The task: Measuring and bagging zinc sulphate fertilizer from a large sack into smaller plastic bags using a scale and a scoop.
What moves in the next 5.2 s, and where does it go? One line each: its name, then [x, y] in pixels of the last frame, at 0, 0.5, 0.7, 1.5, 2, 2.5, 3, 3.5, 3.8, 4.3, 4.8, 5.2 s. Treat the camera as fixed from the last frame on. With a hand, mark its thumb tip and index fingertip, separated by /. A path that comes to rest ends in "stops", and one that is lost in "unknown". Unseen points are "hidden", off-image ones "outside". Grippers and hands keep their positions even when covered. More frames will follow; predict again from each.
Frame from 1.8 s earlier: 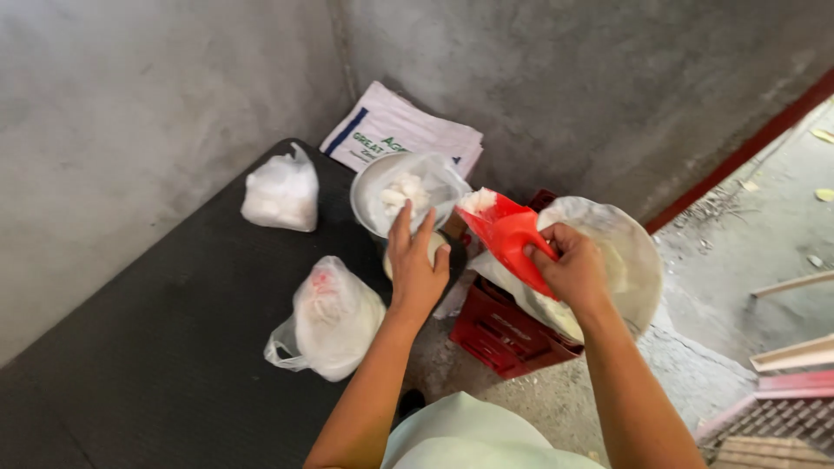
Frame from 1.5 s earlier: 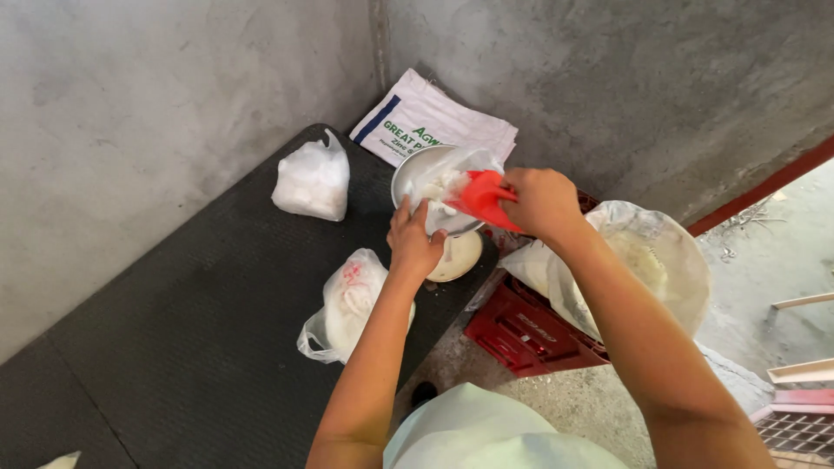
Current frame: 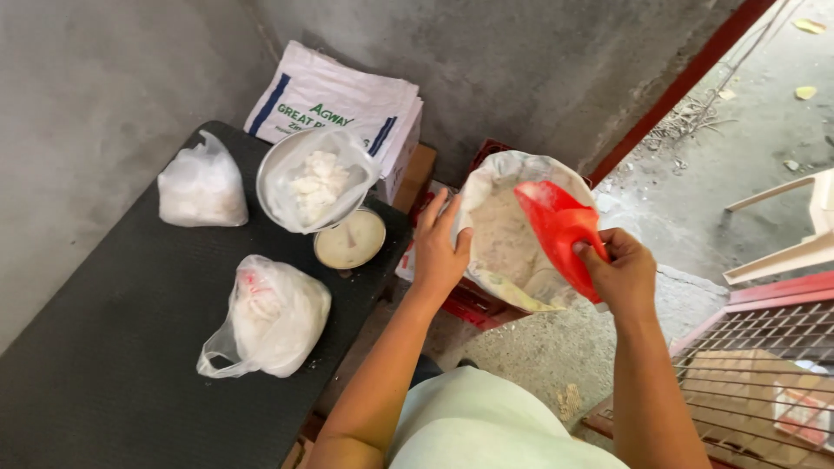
red plastic scoop: [563, 232] [522, 204] [505, 196] [526, 218] [504, 253] [497, 251] [513, 251] [543, 257] [543, 257] [457, 241] [335, 176] [361, 144]
left hand: [469, 233]/[457, 197] [471, 224]/[458, 195] [467, 225]/[457, 193] [457, 226]/[454, 197] [462, 228]/[457, 197] [461, 232]/[458, 201] [471, 228]/[465, 195] [496, 240]/[493, 206] [496, 244]/[491, 209] [401, 241]/[385, 203] [312, 224]/[288, 192] [307, 208]/[287, 183]
right hand: [579, 245]/[583, 244] [534, 224]/[526, 215] [508, 225]/[504, 219] [530, 235]/[530, 232] [502, 272]/[518, 261] [508, 260]/[514, 252] [528, 264]/[536, 256] [564, 273]/[571, 270] [564, 275]/[569, 271] [484, 260]/[487, 258] [357, 175]/[353, 164] [324, 166]/[328, 167]

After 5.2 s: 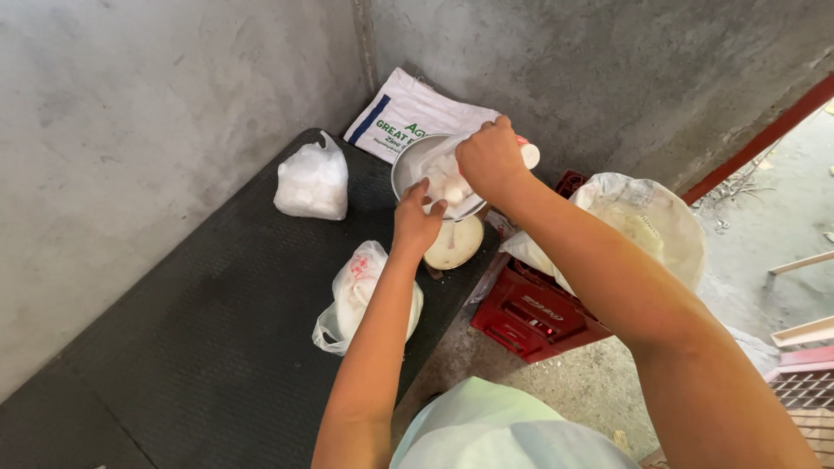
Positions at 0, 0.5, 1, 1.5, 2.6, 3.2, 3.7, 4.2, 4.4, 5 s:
red plastic scoop: [519, 147] [528, 177] [634, 216] [655, 264] [653, 258] [618, 202] [473, 169] [550, 174] [609, 197] [633, 264]
left hand: [444, 203]/[426, 179] [451, 208]/[436, 178] [578, 254]/[574, 226] [605, 263]/[598, 232] [611, 267]/[597, 234] [557, 227]/[543, 193] [447, 216]/[425, 184] [537, 219]/[534, 188] [574, 221]/[573, 190] [614, 238]/[614, 208]
right hand: [478, 164]/[480, 166] [556, 189]/[566, 178] [661, 230]/[664, 228] [673, 278]/[681, 271] [670, 277]/[677, 268] [649, 227]/[658, 217] [492, 181]/[486, 176] [577, 194]/[585, 190] [633, 215]/[638, 217] [649, 267]/[658, 262]

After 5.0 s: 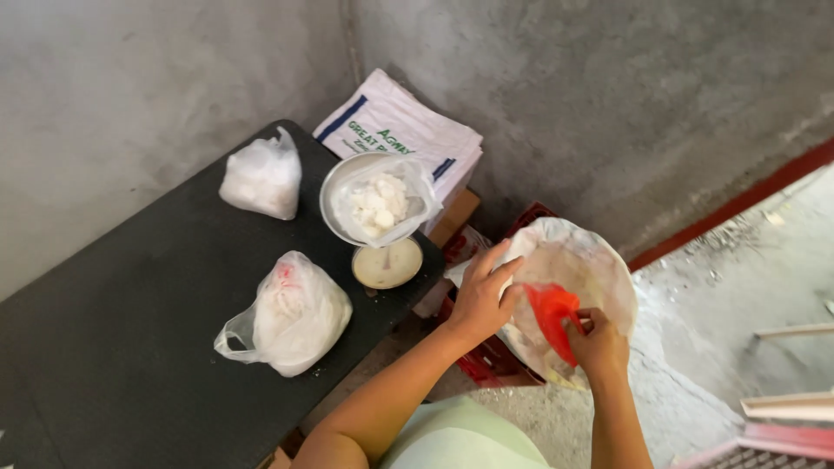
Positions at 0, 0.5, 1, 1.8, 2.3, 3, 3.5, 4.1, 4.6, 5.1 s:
small clear plastic bag of white powder: [382, 202] [382, 202] [373, 174] [389, 179] [369, 180] [394, 182] [430, 169] [405, 183] [391, 186] [393, 191]
left hand: [517, 290]/[521, 259] [379, 224]/[348, 187] [324, 170]/[315, 141] [357, 190]/[353, 174] [346, 167]/[339, 140] [397, 156]/[392, 150] [410, 121]/[420, 110] [386, 169]/[389, 156] [376, 166]/[380, 155] [382, 173]/[377, 171]
right hand: [567, 321]/[580, 316] [436, 225]/[442, 202] [403, 108]/[400, 92] [397, 151]/[389, 122] [355, 191]/[350, 172] [434, 80]/[435, 82] [438, 211]/[430, 212] [409, 145]/[403, 140] [391, 173]/[389, 162] [391, 179]/[393, 172]

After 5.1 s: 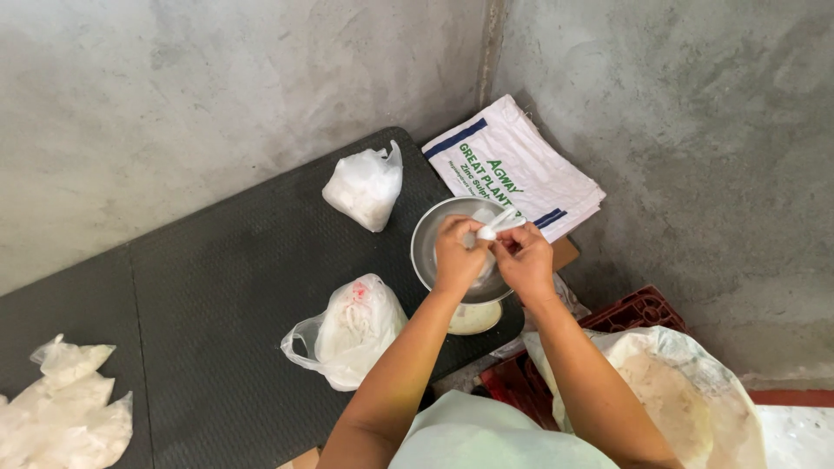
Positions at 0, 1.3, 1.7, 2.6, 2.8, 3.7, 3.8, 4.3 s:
left hand: [485, 233]/[480, 229] [476, 237]/[475, 230] [453, 254]/[440, 219] [510, 450]/[506, 408] outside/[523, 436] [488, 287]/[490, 265] [485, 282]/[488, 261] [461, 266]/[461, 244]
right hand: [492, 242]/[496, 236] [493, 230]/[499, 230] [509, 270]/[516, 256] outside outside [495, 265]/[519, 222] [492, 264]/[504, 232] [478, 232]/[476, 220]

